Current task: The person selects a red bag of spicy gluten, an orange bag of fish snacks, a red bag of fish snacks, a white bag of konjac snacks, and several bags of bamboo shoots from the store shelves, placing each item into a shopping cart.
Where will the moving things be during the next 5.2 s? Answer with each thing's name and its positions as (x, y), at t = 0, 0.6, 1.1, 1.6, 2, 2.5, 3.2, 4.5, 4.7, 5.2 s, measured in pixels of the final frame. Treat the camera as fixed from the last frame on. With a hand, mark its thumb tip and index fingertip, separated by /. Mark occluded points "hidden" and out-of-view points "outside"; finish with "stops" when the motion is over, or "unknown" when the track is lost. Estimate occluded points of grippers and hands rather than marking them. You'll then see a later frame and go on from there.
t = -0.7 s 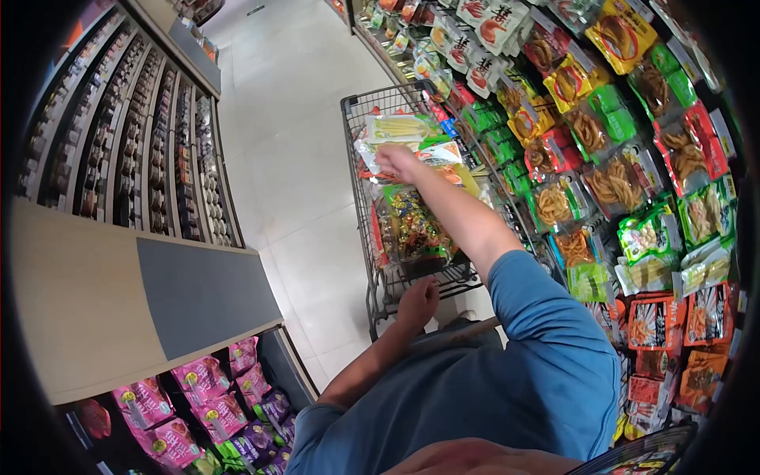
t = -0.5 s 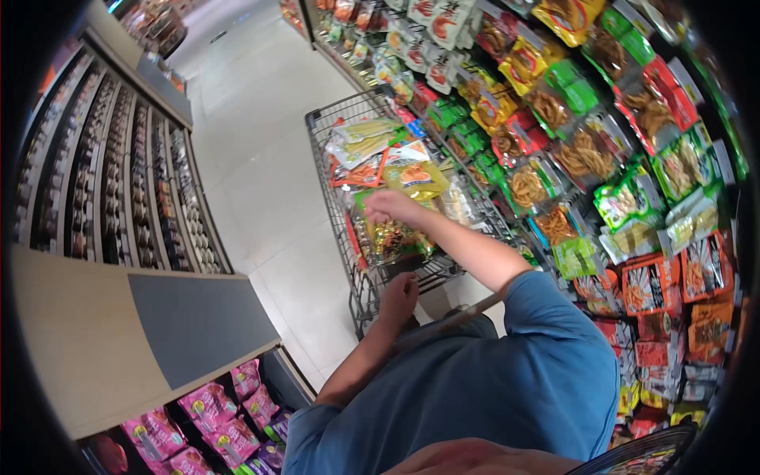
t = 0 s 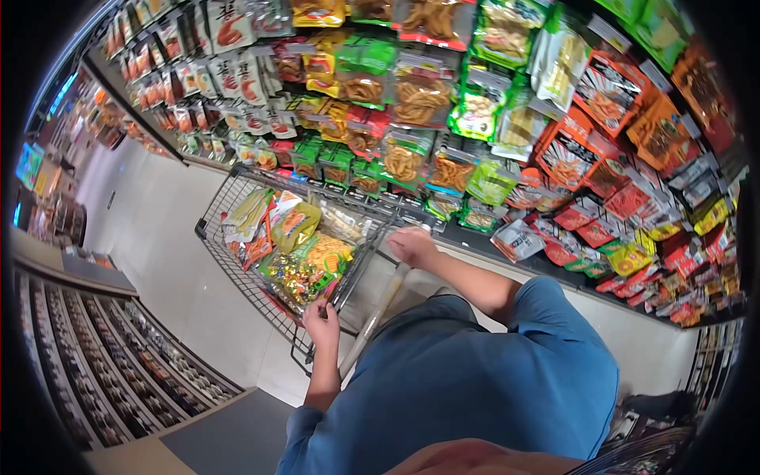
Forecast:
wire shopping cart: (303, 255) (278, 250) stops
light green bamboo shoot pouch: (490, 183) (490, 183) (490, 183) (493, 184) (495, 192) (500, 213) (454, 191) (295, 250) (297, 248) (291, 237)
left hand: (329, 304)/(327, 301) (394, 260)/(387, 252) (467, 228)/(467, 221) (489, 169)/(482, 168) (489, 174)/(481, 171) (498, 195)/(492, 194) (465, 222)/(460, 213) (283, 265)/(285, 263) (277, 264)/(282, 261) (280, 258)/(300, 253)
right hand: (392, 244)/(391, 243) (437, 225)/(434, 223) (511, 207)/(508, 208) (512, 187)/(514, 183) (515, 185)/(512, 185) (521, 206)/(517, 211) (492, 145)/(476, 146) (310, 224)/(308, 240) (292, 223)/(293, 231) (269, 204)/(271, 198)

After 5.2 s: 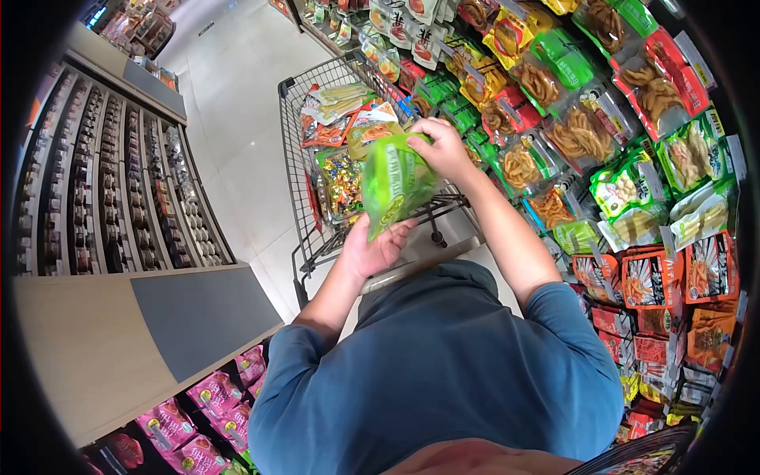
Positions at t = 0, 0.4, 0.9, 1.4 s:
light green bamboo shoot pouch: (398, 182) (415, 180) (409, 186) (396, 215)
left hand: (382, 206)/(407, 214) (396, 206)/(427, 217) (392, 212)/(427, 219) (390, 216)/(412, 216)
right hand: (406, 142)/(411, 137) (379, 139)/(388, 136) (373, 147)/(382, 143) (394, 179)/(393, 173)

